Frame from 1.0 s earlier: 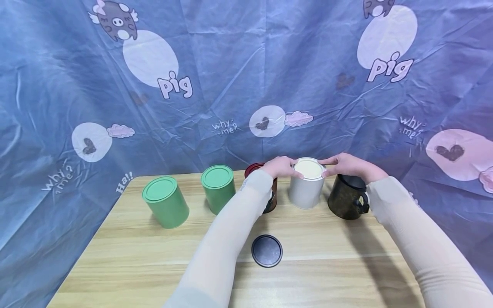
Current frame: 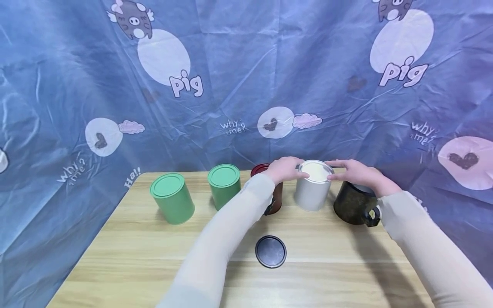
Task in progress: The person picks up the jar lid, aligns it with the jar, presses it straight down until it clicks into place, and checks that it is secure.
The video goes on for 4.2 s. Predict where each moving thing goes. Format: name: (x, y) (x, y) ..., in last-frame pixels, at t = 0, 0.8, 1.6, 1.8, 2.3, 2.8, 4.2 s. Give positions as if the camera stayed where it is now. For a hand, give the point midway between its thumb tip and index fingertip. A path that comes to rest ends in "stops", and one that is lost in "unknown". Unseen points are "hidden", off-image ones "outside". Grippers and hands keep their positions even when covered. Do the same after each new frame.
left hand: (314, 170) (296, 188) (267, 232) (264, 238) (264, 245) (265, 249) (267, 253)
right hand: (332, 170) (321, 185) (300, 222) (294, 232) (287, 244) (284, 251) (285, 252)

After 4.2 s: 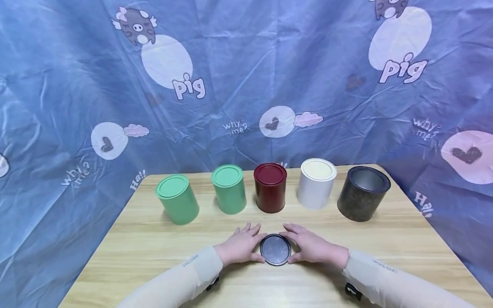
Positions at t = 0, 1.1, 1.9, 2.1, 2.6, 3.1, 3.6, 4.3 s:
round black jar lid: (275, 249) (279, 247) (296, 230) (300, 225) (312, 213) (330, 205) (345, 194) (357, 178)
left hand: (272, 251) (276, 249) (293, 230) (298, 226) (309, 213) (327, 204) (341, 192) (353, 177)
right hand: (289, 250) (292, 248) (312, 230) (317, 224) (330, 212) (349, 204) (365, 193) (378, 177)

